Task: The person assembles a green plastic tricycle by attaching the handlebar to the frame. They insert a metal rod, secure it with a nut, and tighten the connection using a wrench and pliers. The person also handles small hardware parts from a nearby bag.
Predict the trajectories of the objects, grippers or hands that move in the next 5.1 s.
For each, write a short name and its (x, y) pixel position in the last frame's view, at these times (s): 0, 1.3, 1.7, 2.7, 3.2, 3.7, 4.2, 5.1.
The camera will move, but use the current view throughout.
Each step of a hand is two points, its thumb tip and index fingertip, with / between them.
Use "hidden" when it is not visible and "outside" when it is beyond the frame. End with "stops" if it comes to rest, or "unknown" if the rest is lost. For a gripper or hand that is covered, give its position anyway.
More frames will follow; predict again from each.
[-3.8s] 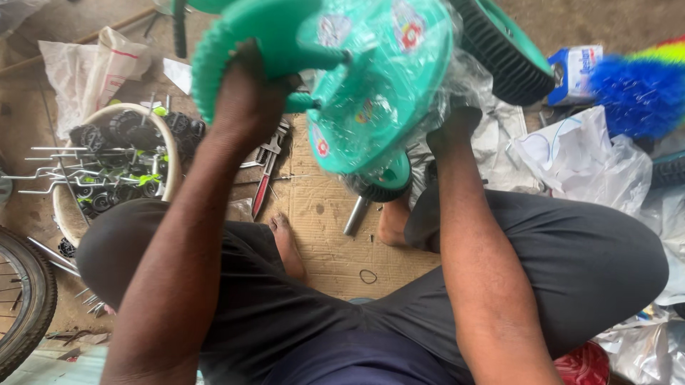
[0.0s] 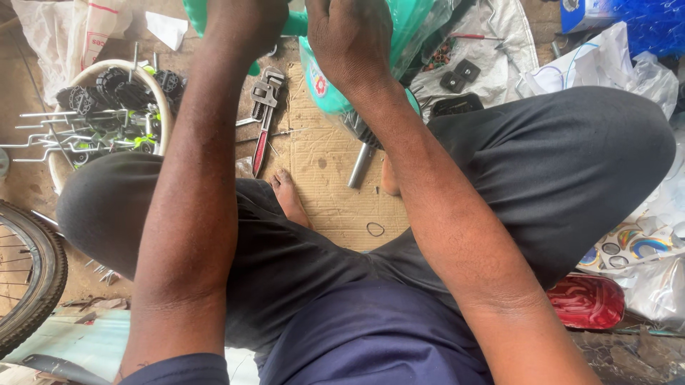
green plastic backrest: (241, 21) outside (253, 1) outside outside outside outside outside
green plastic-wrapped tricycle: (385, 48) (342, 0) (331, 9) outside outside outside outside outside
left hand: (274, 19)/(274, 9) outside outside outside outside outside outside (259, 5)/outside
right hand: outside/(325, 7) outside outside outside outside outside outside outside

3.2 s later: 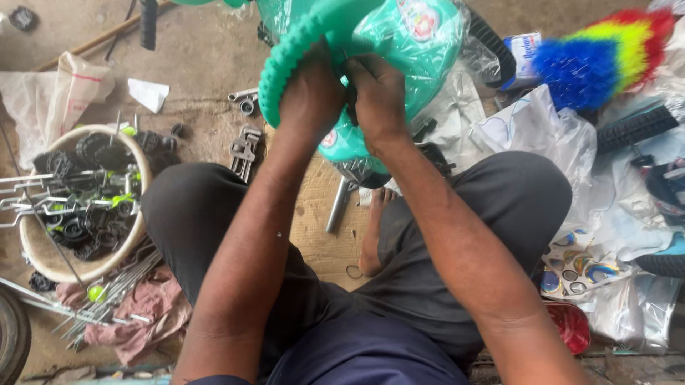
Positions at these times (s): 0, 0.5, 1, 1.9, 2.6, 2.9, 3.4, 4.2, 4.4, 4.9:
green plastic backrest: (312, 51) (297, 54) (303, 45) (201, 76) (246, 82) (274, 92) (275, 102) (210, 106) (212, 109) (254, 119)
green plastic-wrapped tricycle: (387, 62) (371, 70) (382, 54) (416, 35) (368, 62) stops
thin metal rod tool: hidden hidden hidden (513, 2) (277, 97) hidden hidden (253, 115) (261, 124) (379, 67)
left hand: (338, 66)/(326, 46) (323, 77)/(302, 60) (330, 61)/(310, 46) (259, 92)/(224, 74) (274, 105)/(260, 96) (294, 113)/(287, 106) (285, 113)/(279, 93) (246, 120)/(234, 96) (245, 125)/(237, 97) (266, 124)/(248, 89)
right hand: (348, 59)/(341, 62) (412, 22)/(407, 13) (424, 34)/(425, 30) (500, 16)/(499, 6) (289, 102)/(279, 106) (302, 102)/(297, 108) (305, 95)/(302, 106) (271, 131)/(263, 132) (268, 129)/(270, 126) (270, 146)/(281, 148)

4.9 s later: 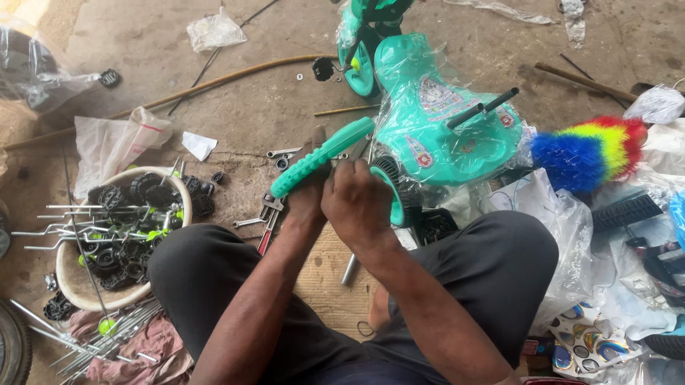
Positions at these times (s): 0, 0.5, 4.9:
green plastic backrest: (319, 158) (340, 111) (284, 104)
green plastic-wrapped tricycle: (444, 120) (467, 113) hidden
thin metal rod tool: (427, 129) (550, 90) hidden
left hand: (327, 163)/(320, 135) (362, 126)/(351, 104) (314, 101)/(312, 101)
right hand: (338, 174)/(345, 178) (526, 108)/(522, 105) unknown

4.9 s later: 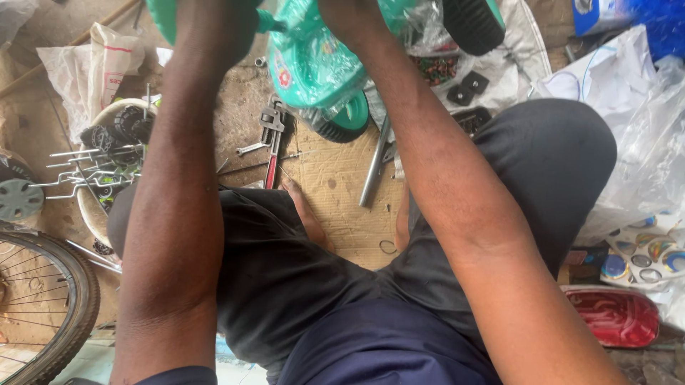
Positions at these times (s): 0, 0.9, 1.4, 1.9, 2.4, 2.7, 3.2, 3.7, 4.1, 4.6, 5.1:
green plastic backrest: (209, 16) (214, 22) outside outside outside outside outside outside outside outside outside
green plastic-wrapped tricycle: hidden (350, 41) outside (419, 93) (428, 101) (406, 99) (407, 83) (392, 71) (388, 66) (390, 70) (403, 78)
left hand: (252, 2)/(249, 2) (269, 17)/(265, 6) outside outside outside (314, 4)/outside outside outside outside outside outside

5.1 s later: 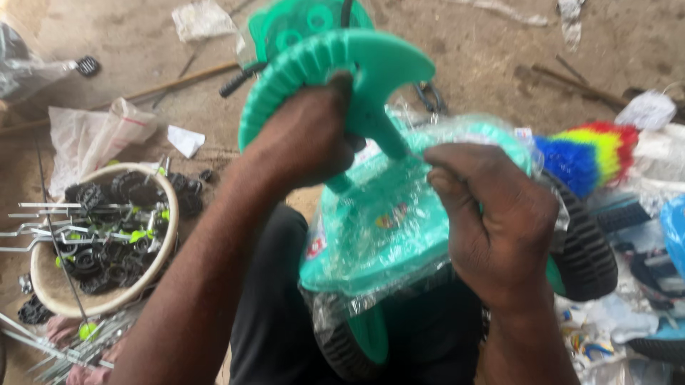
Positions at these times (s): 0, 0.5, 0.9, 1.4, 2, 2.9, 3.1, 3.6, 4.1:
green plastic backrest: (340, 86) (335, 90) (334, 86) (332, 83) (328, 77) (345, 70) (334, 72) (350, 69) (330, 80)
green plastic-wrapped tricycle: (391, 203) (386, 196) (384, 194) (376, 198) (368, 202) (384, 194) (380, 197) (389, 191) (388, 193)
thin metal rod tool: (421, 158) (416, 149) (407, 142) (367, 130) (349, 127) (368, 105) (375, 106) (390, 109) (392, 120)
left hand: (348, 142)/(344, 95) (344, 137)/(342, 92) (355, 137)/(364, 83) (338, 135)/(336, 103) (335, 123)/(338, 96) (352, 110)/(357, 93) (354, 108)/(349, 81) (358, 114)/(354, 75) (349, 139)/(342, 85)
right hand: (428, 167)/(434, 150) (434, 157)/(438, 151) (423, 152)/(430, 145) (383, 144)/(383, 130) (364, 145)/(363, 133) (377, 119)/(384, 118) (386, 136)/(388, 134) (405, 126)/(413, 121) (407, 144)/(408, 126)

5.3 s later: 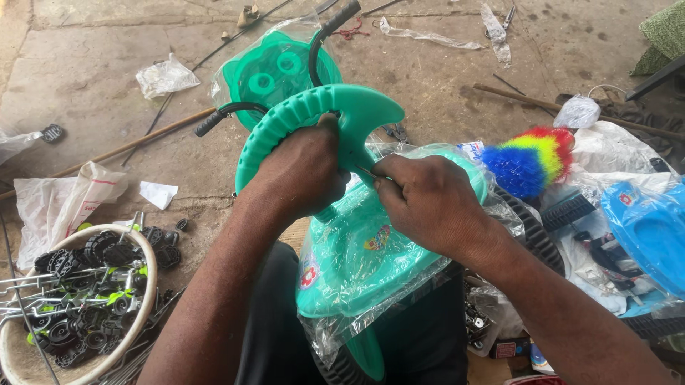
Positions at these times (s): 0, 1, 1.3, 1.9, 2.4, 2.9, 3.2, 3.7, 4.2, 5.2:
green plastic backrest: (324, 130) (327, 123) (330, 120) (320, 121) (175, 71) (204, 84) (189, 93) (169, 104) (185, 106) (251, 89)
thin metal rod tool: (370, 173) (365, 154) hidden hidden hidden (381, 163) (358, 158) (363, 163) (375, 161) (402, 156)
left hand: (338, 176)/(329, 124) (340, 166)/(331, 126) (340, 151)/(339, 120) (337, 158)/(330, 125) (240, 111)/(221, 74) (257, 122)/(233, 78) (240, 133)/(215, 88) (225, 144)/(201, 99) (236, 149)/(204, 96) (285, 140)/(259, 74)
right hand: (383, 183)/(381, 179) (377, 166)/(379, 160) (372, 154)/(371, 157) (368, 150)/(369, 150) (395, 176)/(396, 169) (381, 167)/(382, 156) (366, 168)/(367, 161) (371, 174)/(374, 168) (345, 164)/(351, 169) (408, 168)/(412, 160)

